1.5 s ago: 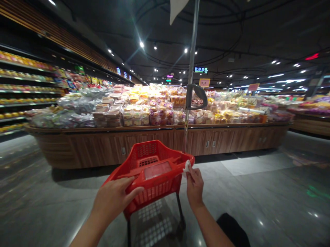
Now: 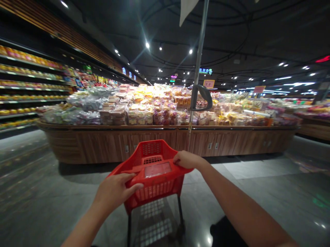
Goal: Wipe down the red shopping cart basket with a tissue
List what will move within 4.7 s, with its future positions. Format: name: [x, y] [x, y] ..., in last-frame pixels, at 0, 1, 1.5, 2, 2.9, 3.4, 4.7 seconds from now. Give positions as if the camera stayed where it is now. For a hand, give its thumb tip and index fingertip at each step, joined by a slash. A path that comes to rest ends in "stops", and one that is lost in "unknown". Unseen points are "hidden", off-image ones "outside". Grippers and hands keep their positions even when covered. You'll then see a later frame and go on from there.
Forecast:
red shopping cart: [154, 174] [153, 173] [145, 173] [144, 174] [148, 174] [152, 176] [164, 180]
white tissue: hidden [186, 164] [175, 174] [171, 172] [175, 186] [188, 175] [161, 182]
left hand: [140, 183]/[134, 175] [131, 185]/[129, 174] [172, 192]/[171, 176] [169, 187]/[167, 178] [164, 195]/[165, 185] [154, 205]/[156, 193] [146, 187]/[146, 187]
right hand: [181, 163]/[176, 168] [194, 166]/[188, 161] [184, 176]/[176, 170] [181, 180]/[172, 173] [181, 193]/[176, 185] [191, 183]/[187, 175] [166, 186]/[157, 179]

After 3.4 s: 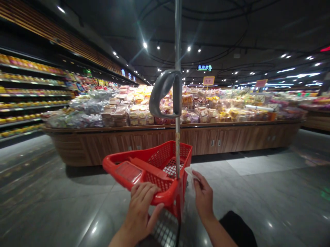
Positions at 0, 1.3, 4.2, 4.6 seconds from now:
red shopping cart: [155, 176] [167, 179] [171, 176] [171, 177]
white tissue: [191, 173] [164, 181] hidden hidden
left hand: [159, 203]/[160, 192] [150, 186]/[150, 186] [141, 185]/[140, 182] [141, 184]/[139, 181]
right hand: [194, 181]/[190, 173] [170, 185]/[160, 178] unknown

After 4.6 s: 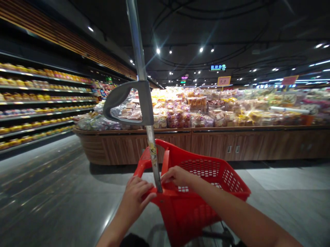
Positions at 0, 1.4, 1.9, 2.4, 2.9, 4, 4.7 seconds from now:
white tissue: hidden hidden hidden [194, 220] [198, 236] [191, 196] [178, 194]
right hand: [169, 178]/[160, 180] [195, 181]/[198, 189] [192, 176]/[193, 182] [200, 219]/[199, 221] [207, 228]/[197, 216] [197, 210]/[186, 201] [188, 200]/[175, 194]

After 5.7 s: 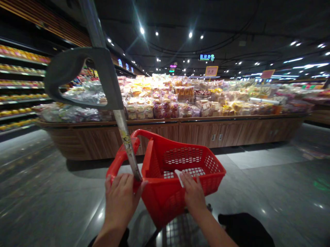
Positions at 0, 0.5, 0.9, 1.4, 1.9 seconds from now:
white tissue: [179, 177] [175, 178] [172, 179] [171, 179] [184, 178]
right hand: [188, 189]/[177, 174] [184, 189]/[175, 175] [180, 190]/[171, 177] [176, 187]/[167, 174] [189, 185]/[181, 173]

